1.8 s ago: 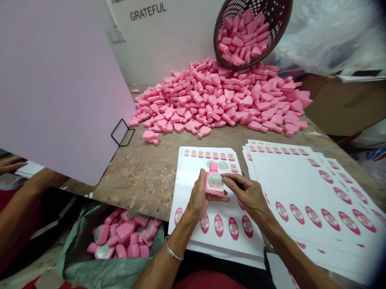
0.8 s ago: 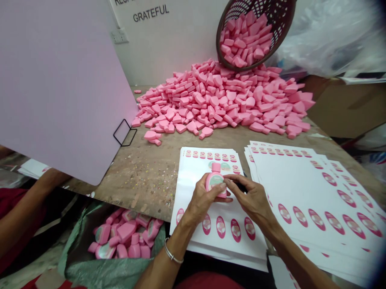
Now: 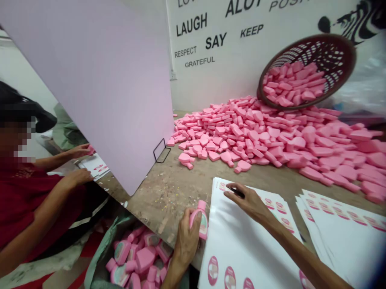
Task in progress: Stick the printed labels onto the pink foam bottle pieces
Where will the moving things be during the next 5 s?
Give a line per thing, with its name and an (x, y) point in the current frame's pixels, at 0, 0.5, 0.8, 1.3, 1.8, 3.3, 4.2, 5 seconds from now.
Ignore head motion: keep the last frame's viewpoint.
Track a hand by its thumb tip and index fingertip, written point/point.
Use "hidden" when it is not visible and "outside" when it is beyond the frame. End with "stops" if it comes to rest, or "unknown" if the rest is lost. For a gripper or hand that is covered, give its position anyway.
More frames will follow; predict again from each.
pink foam bottle: hidden hidden (216, 259) (253, 218) stops
small black picking tool: (237, 192) (197, 161) (238, 233) (280, 211) (273, 213) (269, 210) (271, 213) (285, 223)
round pale green label: (254, 209) (254, 209) (254, 209) (254, 209) (254, 209) (254, 209) (255, 208) (259, 217)
left hand: (200, 213)/(203, 219) (185, 204)/(183, 193) (226, 248)/(231, 248) (268, 215)/(258, 211) (263, 211)/(255, 210) (259, 209)/(253, 209) (259, 208)/(253, 209) (242, 198)/(256, 206)
right hand: (225, 191)/(226, 188) (191, 163)/(194, 166) (237, 254)/(226, 243) (275, 209)/(274, 213) (271, 211)/(269, 214) (267, 208)/(267, 211) (262, 209)/(267, 211) (269, 218)/(267, 213)

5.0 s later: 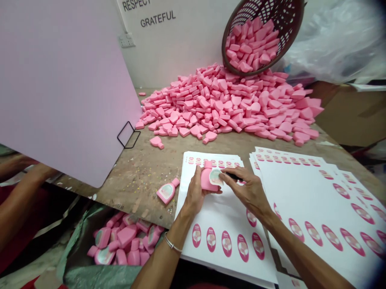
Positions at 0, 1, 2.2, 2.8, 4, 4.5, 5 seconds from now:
pink foam bottle: (209, 177) (205, 178) (193, 184) (195, 185) (206, 195) (204, 197) (199, 203)
small black picking tool: (232, 177) (221, 177) (204, 182) (221, 184) (221, 191) (221, 185) (220, 180)
round pale green label: (215, 177) (205, 179) (192, 186) (195, 187) (206, 196) (205, 200) (199, 204)
left hand: (201, 165)/(214, 169) (199, 167)/(210, 166) (186, 172)/(199, 173) (186, 174)/(202, 174) (190, 179)/(207, 178) (187, 181)/(207, 180) (194, 190)/(202, 190)
right hand: (221, 175)/(220, 172) (211, 176)/(211, 173) (206, 183)/(202, 175) (210, 184)/(212, 174) (205, 197)/(213, 176) unknown

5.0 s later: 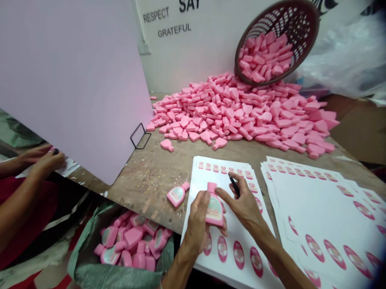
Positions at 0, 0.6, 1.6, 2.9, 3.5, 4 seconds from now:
pink foam bottle: (213, 207) (164, 179) (167, 174) stops
pink foam bottle: (167, 144) (163, 143) (244, 201) (238, 179) (233, 186) (234, 186)
small black picking tool: (235, 186) (172, 147) (265, 185) (277, 183) (255, 190) (255, 191)
round pale green label: (213, 209) (163, 179) (165, 175) stops
round pale green label: (240, 182) (240, 182) (240, 182) (254, 174) (231, 185) (232, 186)
left hand: (210, 193)/(216, 194) (166, 172)/(160, 167) (251, 198)/(244, 192) (236, 169)/(237, 172) (219, 171)/(235, 177) (222, 171)/(241, 182)
right hand: (218, 189)/(229, 174) (168, 149)/(172, 146) (260, 183)/(258, 186) (264, 176)/(263, 181) (242, 185)/(237, 181) (241, 185)/(237, 181)

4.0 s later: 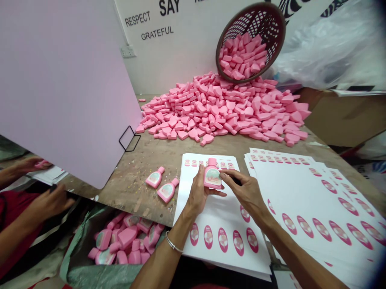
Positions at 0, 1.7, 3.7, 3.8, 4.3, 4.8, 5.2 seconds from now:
pink foam bottle: (212, 176) (166, 182) (164, 185) stops
pink foam bottle: (207, 140) hidden (186, 207) (192, 207) (202, 216) stops
small black picking tool: (233, 179) hidden hidden (292, 188) (230, 206) (232, 210) (233, 211)
round pale green label: (213, 177) (169, 184) (164, 185) stops
left hand: (203, 164)/(221, 172) (171, 184)/(167, 177) (196, 202)/(193, 203) (200, 204)/(199, 205) (208, 208)/(207, 208) stops

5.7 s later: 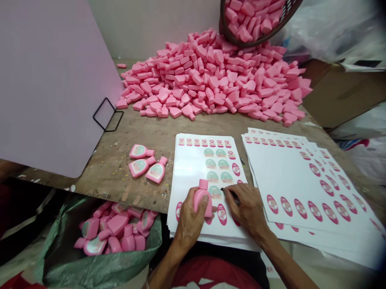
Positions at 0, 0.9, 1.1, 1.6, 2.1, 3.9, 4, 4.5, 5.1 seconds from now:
pink foam bottle: (202, 200) (201, 199) (200, 200) (202, 200) (202, 201) hidden (129, 183) stops
pink foam bottle: (188, 112) (188, 112) (188, 112) (188, 112) (188, 112) (188, 112) (188, 112) (190, 174) (215, 208)
small black picking tool: (231, 193) (250, 193) (236, 199) (227, 202) (227, 203) (196, 118) (193, 117) (212, 159) (257, 181)
round pale green label: (215, 192) (228, 190) (213, 198) (203, 203) (204, 204) hidden (129, 183) stops
left hand: (208, 195)/(207, 193) (203, 193)/(206, 191) (189, 189)/(203, 190) stops
right hand: (226, 191)/(226, 193) (235, 191)/(238, 190) (225, 194)/(221, 187) (214, 201)/(210, 194) (214, 201)/(209, 195) (190, 119)/(194, 121) (188, 117)/(193, 118) (206, 166)/(201, 163) (250, 181)/(246, 184)

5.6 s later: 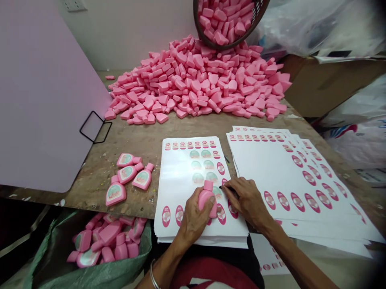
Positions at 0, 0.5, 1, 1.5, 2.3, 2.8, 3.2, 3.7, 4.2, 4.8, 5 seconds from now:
pink foam bottle: (207, 201) (207, 201) (205, 198) (198, 202) (196, 203) (189, 204) (188, 221) (153, 194) (134, 190) (140, 188) (140, 188)
pink foam bottle: (162, 118) (162, 118) (162, 118) (162, 118) (162, 118) (162, 118) (162, 118) (162, 118) (161, 119) (179, 186) (185, 185)
small black picking tool: (229, 189) (232, 191) (250, 191) (224, 203) (219, 203) (215, 198) (200, 189) (178, 154) (162, 119) (209, 189) (215, 174)
round pale green label: (217, 193) (217, 193) (227, 188) (202, 203) (198, 206) (192, 205) (187, 227) (157, 206) (135, 191) (139, 188) (139, 188)
left hand: (215, 196)/(213, 195) (214, 195)/(213, 193) (211, 193)/(211, 189) (184, 187)/(206, 191) (180, 189)/(198, 188) (197, 204)/(196, 197) (193, 243)/(194, 213) (153, 193)/(155, 187) (128, 189)/(128, 183) (183, 180)/(183, 180) (190, 177)/(189, 180)
right hand: (224, 188)/(225, 189) (224, 188)/(226, 190) (234, 189)/(238, 191) (210, 201)/(206, 196) (205, 201)/(204, 197) (205, 199)/(209, 188) (184, 199)/(188, 177) (168, 154)/(178, 158) (154, 120)/(163, 118) (199, 193)/(199, 183) (212, 173)/(213, 174)

